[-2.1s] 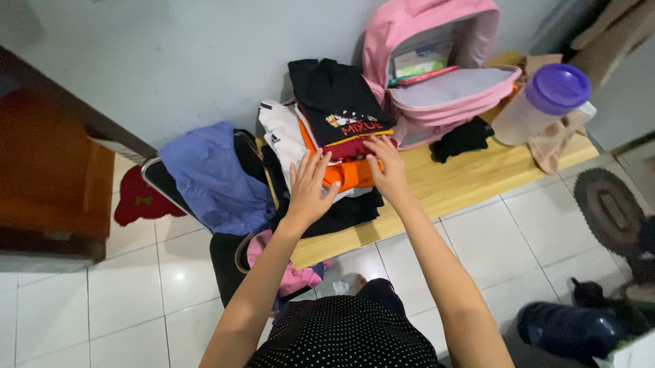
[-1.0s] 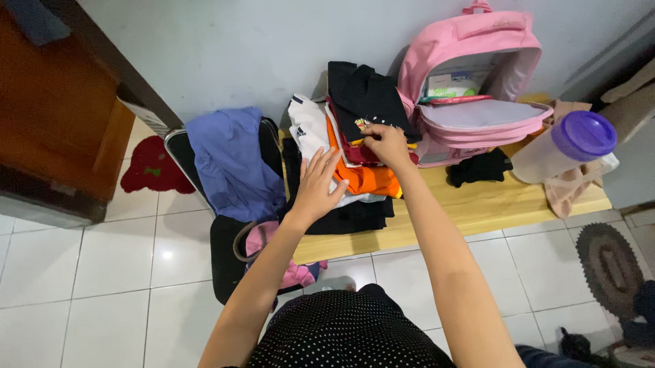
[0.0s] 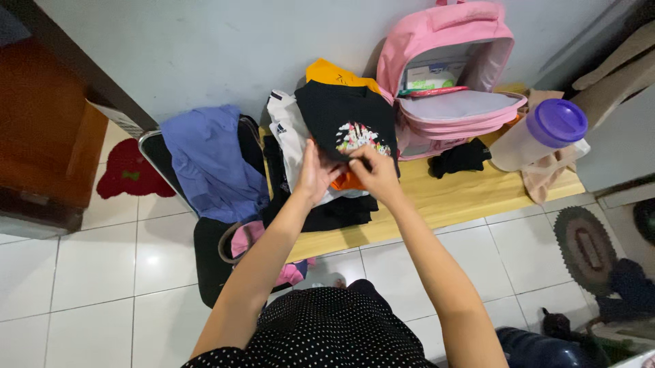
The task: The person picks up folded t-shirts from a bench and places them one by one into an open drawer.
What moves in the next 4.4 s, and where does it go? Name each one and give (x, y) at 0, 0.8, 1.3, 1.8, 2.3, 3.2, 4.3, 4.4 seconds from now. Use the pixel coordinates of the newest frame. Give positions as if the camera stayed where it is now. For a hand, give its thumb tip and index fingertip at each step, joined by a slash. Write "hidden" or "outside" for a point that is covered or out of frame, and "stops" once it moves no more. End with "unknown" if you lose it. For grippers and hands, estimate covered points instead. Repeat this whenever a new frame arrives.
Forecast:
black MIXUE t-shirt: (348, 123) (352, 133) (360, 144) (352, 151) (354, 151) (355, 150) (237, 216) (224, 225)
left hand: (309, 142)/(330, 139) (325, 141)/(323, 134) (323, 147)/(324, 133) (324, 148)/(321, 140) (325, 151)/(322, 140) (325, 153)/(321, 140) (198, 223)/(191, 200) (185, 233)/(177, 210)
right hand: (352, 160)/(353, 157) (386, 134)/(395, 124) (396, 144)/(389, 137) (393, 120)/(391, 129) (381, 117)/(385, 119) (388, 141)/(385, 135) (279, 180)/(279, 162) (267, 187)/(266, 168)

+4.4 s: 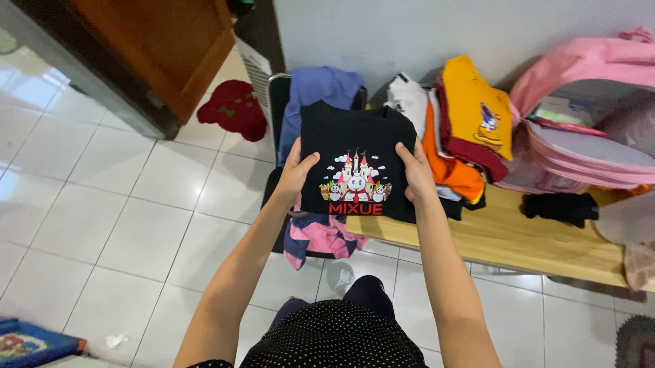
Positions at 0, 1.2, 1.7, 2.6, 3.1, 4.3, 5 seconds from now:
black MIXUE t-shirt: (357, 160) (142, 229) (91, 205) outside outside outside outside
left hand: (318, 156)/(318, 134) (89, 254)/(82, 233) (41, 233)/(31, 217) outside outside outside outside
right hand: (398, 145)/(400, 129) (170, 189)/(167, 171) (110, 163)/(105, 150) (5, 138)/(1, 133) outside outside outside

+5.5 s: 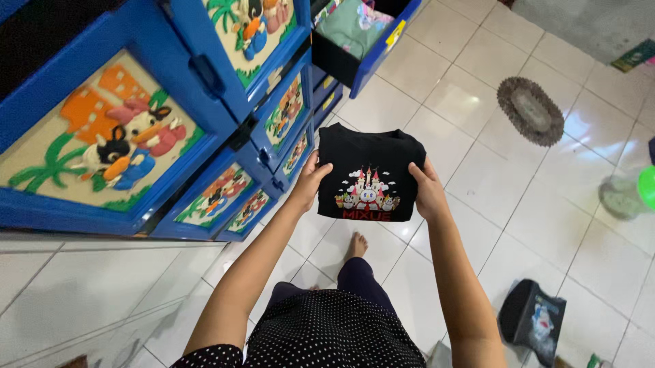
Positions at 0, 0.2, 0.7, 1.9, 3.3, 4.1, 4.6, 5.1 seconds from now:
black MIXUE t-shirt: (368, 173) (379, 144) (394, 102) outside outside (355, 7) stops
left hand: (331, 166)/(332, 150) (345, 126)/(335, 114) (361, 75)/(373, 79) outside outside (361, 5)/outside (366, 27)/(347, 5) (354, 2)/outside
right hand: (412, 164)/(410, 147) (423, 124)/(421, 108) (434, 70)/(430, 56) outside outside outside outside outside

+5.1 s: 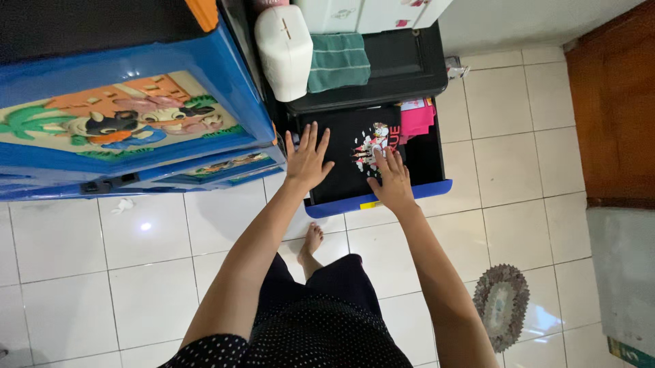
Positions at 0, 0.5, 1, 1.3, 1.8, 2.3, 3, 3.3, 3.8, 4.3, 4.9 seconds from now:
left hand: (332, 164)/(327, 129) (332, 166)/(324, 131) (299, 186)/(284, 150) (251, 213)/(227, 175) (96, 316)/(28, 291) outside outside outside outside outside outside
right hand: (370, 181)/(377, 149) (359, 171)/(366, 140) (318, 176)/(327, 142) (268, 193)/(272, 157) (120, 280)/(97, 248) outside outside outside outside outside outside

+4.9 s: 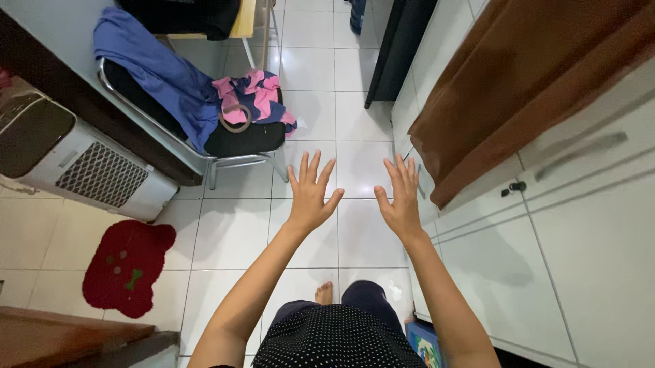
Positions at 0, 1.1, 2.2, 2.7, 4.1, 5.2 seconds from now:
left hand: (342, 191)/(333, 161) (325, 27)/(311, 3) outside outside outside outside
right hand: (375, 187)/(385, 162) (345, 9)/outside outside outside outside outside

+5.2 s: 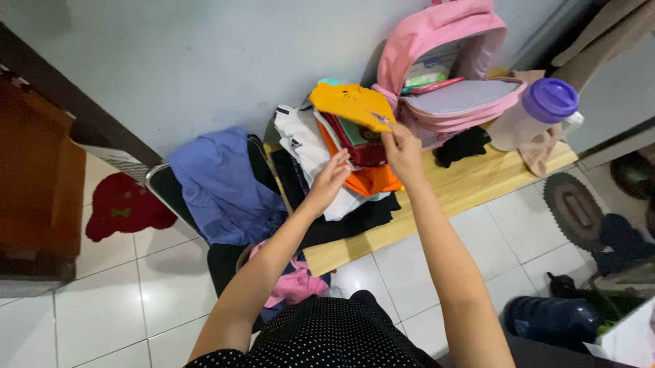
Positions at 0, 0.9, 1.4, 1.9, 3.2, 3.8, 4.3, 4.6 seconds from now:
yellow astronaut t-shirt: (354, 105) (379, 164) (375, 192) (376, 211) (217, 315) outside outside outside
left hand: (348, 169)/(346, 149) (359, 179)/(350, 163) (361, 211)/(350, 183) (332, 245)/(336, 226) outside outside outside outside
right hand: (385, 132)/(382, 124) (440, 202)/(434, 194) (425, 206)/(415, 201) (429, 220)/(427, 206) (231, 317)/(218, 303) outside outside outside

